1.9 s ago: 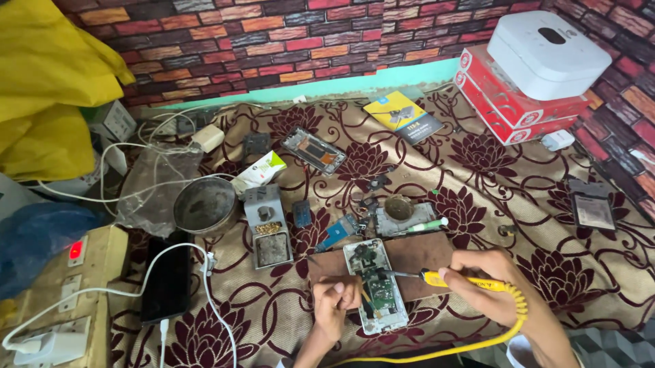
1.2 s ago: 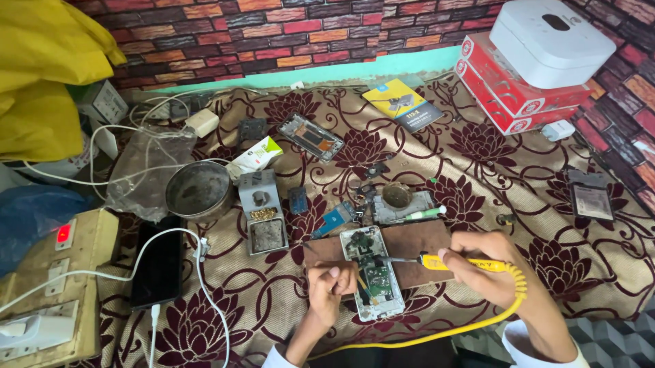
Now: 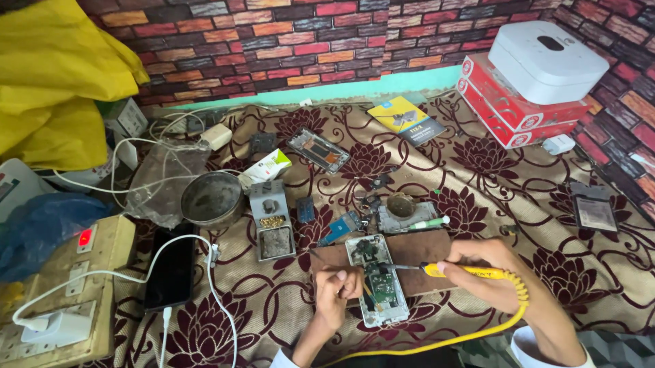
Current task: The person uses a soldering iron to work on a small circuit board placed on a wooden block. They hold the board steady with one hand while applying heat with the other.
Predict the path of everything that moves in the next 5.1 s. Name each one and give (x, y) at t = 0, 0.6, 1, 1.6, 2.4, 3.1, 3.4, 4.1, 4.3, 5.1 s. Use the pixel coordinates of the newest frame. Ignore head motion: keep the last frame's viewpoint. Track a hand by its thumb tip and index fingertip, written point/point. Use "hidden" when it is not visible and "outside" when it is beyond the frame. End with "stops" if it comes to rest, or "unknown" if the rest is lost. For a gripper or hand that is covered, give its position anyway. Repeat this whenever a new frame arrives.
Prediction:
yellow soldering iron: (450, 271) (453, 265) (451, 267) (458, 282) (454, 284) (454, 285) (454, 278) (454, 280) (454, 277) (454, 274)
right hand: (443, 270)/(458, 276) (451, 260)/(460, 268) (449, 263)/(459, 272) (456, 277)/(472, 284) (446, 279)/(465, 288) (446, 286)/(456, 288) (452, 270)/(466, 286) (448, 275)/(463, 286) (445, 281)/(452, 277) (455, 284)/(454, 280)

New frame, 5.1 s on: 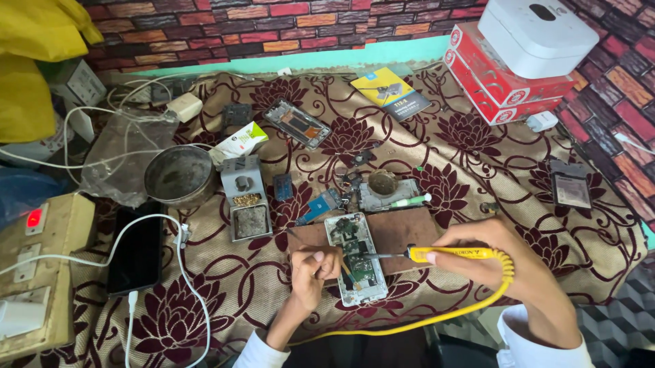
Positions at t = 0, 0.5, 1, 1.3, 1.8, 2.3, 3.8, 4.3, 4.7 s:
right hand: (437, 263)/(436, 260) (435, 266)/(430, 260) (440, 274)/(430, 260) (429, 248)/(450, 258) (440, 250)/(449, 251) (431, 250)/(437, 250) (433, 261)/(439, 261) (433, 253)/(447, 257) (432, 260)/(437, 259)

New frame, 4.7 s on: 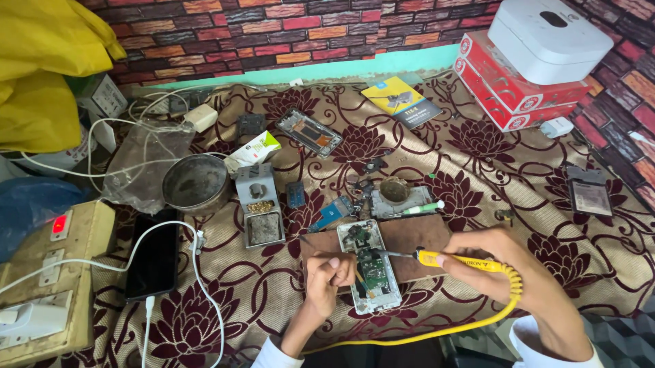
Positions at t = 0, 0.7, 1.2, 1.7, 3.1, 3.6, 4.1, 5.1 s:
right hand: (443, 265)/(448, 264) (446, 258)/(447, 256) (446, 261)/(450, 260) (443, 257)/(450, 260) (439, 264)/(447, 269) (440, 258)/(450, 264) (440, 261)/(453, 267) (434, 253)/(451, 261)

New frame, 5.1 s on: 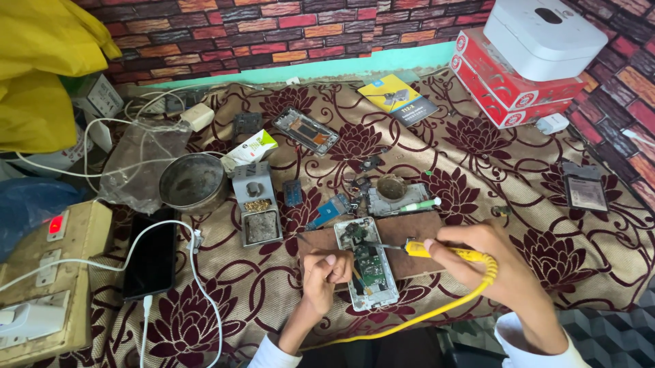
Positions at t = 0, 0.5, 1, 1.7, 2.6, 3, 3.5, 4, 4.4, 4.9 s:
yellow soldering iron: (430, 250) (440, 262) (442, 268) (441, 267) (443, 268) (442, 263) stops
right hand: (432, 250)/(449, 257) (442, 264)/(449, 265) (440, 278)/(449, 275) (441, 275)/(442, 272) (440, 278)/(442, 276) (442, 270)/(449, 267) (443, 270)/(441, 266) (443, 265)/(448, 262) (442, 270)/(442, 268) (445, 269)/(440, 265)

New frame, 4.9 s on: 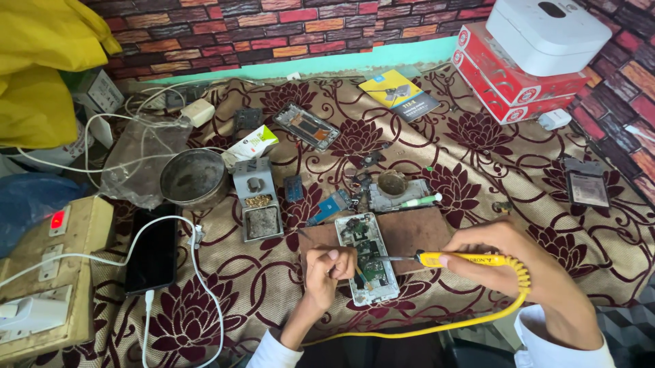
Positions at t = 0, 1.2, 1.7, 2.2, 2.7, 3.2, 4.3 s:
right hand: (448, 266)/(443, 262) (451, 267)/(447, 263) (449, 264)/(444, 260) (448, 267)/(440, 261) (448, 255)/(452, 258) (442, 252)/(458, 260) (447, 266)/(444, 263)

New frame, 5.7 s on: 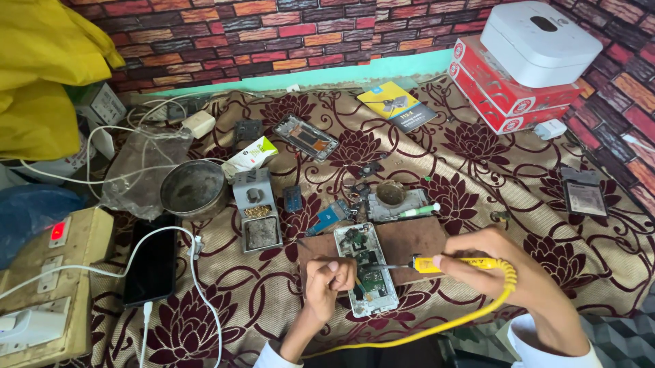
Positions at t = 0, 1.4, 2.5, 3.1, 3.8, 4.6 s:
right hand: (440, 266)/(454, 272) (440, 272)/(447, 270) (440, 280)/(440, 276) (440, 281)/(438, 276) (439, 282)/(437, 274) (440, 282)/(442, 280)

